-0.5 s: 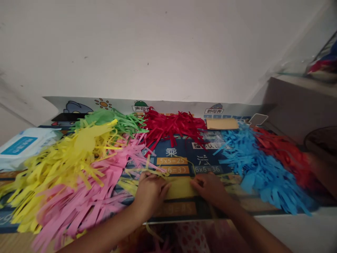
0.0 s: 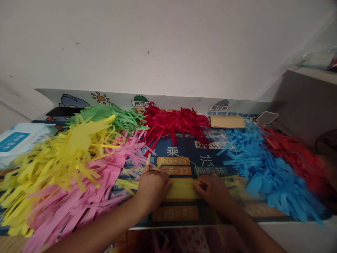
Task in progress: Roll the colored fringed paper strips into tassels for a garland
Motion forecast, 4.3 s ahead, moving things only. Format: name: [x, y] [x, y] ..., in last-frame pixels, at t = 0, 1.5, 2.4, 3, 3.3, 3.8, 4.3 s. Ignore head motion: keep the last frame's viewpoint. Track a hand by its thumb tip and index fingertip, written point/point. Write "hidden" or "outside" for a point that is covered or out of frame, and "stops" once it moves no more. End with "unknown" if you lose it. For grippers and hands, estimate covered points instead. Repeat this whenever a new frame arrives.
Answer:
yellow fringed paper sheet: [182, 189] [181, 181] [184, 180] [185, 180] [183, 186] stops
left hand: [170, 180]/[165, 185] [169, 178]/[165, 185] [178, 184]/[174, 183] [176, 183]/[176, 181] [171, 184]/[175, 189] [170, 179]/[168, 182] [175, 185]/[178, 189]
right hand: [195, 184]/[201, 190] [197, 179]/[200, 184] [191, 180]/[193, 182] [196, 179]/[198, 180] [196, 189]/[198, 192] [199, 186]/[201, 189] [195, 189]/[196, 190]

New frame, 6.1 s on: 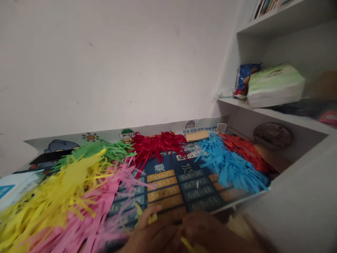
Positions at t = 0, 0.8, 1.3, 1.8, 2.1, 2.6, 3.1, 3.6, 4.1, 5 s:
yellow fringed paper sheet: [185, 242] [176, 237] [170, 233] [164, 229] [167, 231] [172, 238] [174, 241] [173, 252] outside outside
small silver twist tie: hidden hidden [196, 154] [194, 154] [171, 230] hidden hidden hidden hidden outside
left hand: [175, 243]/[182, 242] [177, 250]/[180, 247] unknown
right hand: [184, 240]/outside outside [194, 152]/[196, 151] [192, 156]/[193, 157] [173, 231]/[173, 231] [176, 241]/[177, 240] [177, 245]/[176, 241] [179, 247]/outside outside outside

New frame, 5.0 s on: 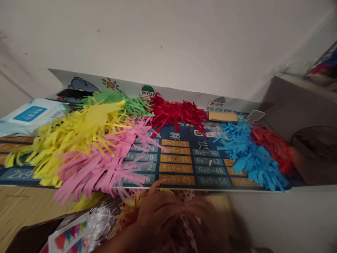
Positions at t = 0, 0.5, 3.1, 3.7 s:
yellow fringed paper sheet: [183, 208] [182, 206] [169, 242] [158, 234]
small silver twist tie: [187, 225] [187, 224] [211, 198] hidden
left hand: [177, 209]/[185, 213] [178, 207]/[185, 210] [185, 230]/[184, 229] [171, 202]/[167, 204]
right hand: [190, 213]/[185, 211] [189, 210]/[183, 209] [202, 209]/[200, 222] [183, 212]/[175, 212]

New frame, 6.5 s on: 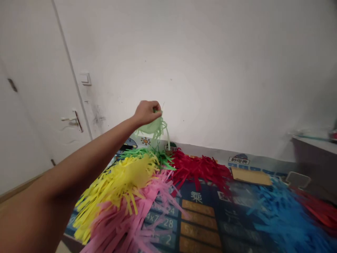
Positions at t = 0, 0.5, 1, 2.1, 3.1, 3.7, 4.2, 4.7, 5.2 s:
green fringed paper sheet: [151, 126] [181, 200] [165, 198] [217, 238] [210, 242] [206, 241] [211, 248] [207, 240] [205, 240]
left hand: [160, 115]/[159, 115] [183, 159]/[179, 160] [157, 215]/[167, 194] [215, 252]/[218, 244] unknown

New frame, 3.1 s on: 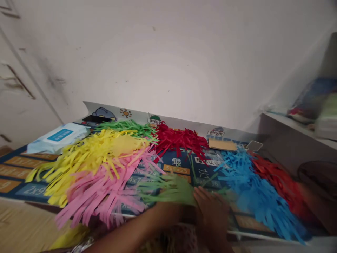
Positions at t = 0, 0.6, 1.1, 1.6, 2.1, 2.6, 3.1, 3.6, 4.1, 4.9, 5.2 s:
green fringed paper sheet: [182, 193] [178, 193] [182, 196] [179, 191] [178, 192] [176, 194] [182, 192] [182, 186] [177, 186] stops
right hand: [197, 202]/[190, 195] [189, 209]/[178, 202] [200, 219]/[196, 198] [189, 194]/[184, 197] [189, 192]/[190, 197] [186, 189]/[188, 194] [192, 185]/[193, 185] [192, 192]/[190, 192] [189, 187]/[191, 192] [187, 189]/[186, 192] [183, 188]/[184, 189]

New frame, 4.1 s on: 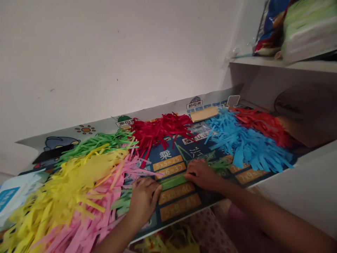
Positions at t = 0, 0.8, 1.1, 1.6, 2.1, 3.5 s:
green fringed paper sheet: [173, 181] [174, 180] [172, 180] [175, 180] [175, 177] [179, 177]
left hand: [160, 186]/[161, 191] [169, 188]/[169, 188] [166, 184]/[168, 187] [163, 182]/[163, 187] [168, 184]/[173, 185] [172, 183]/[179, 183]
right hand: [185, 175]/[189, 178] [183, 179]/[184, 182] [180, 181]/[181, 181] [186, 173]/[188, 173] [183, 176]/[186, 177] [186, 175]/[188, 178]

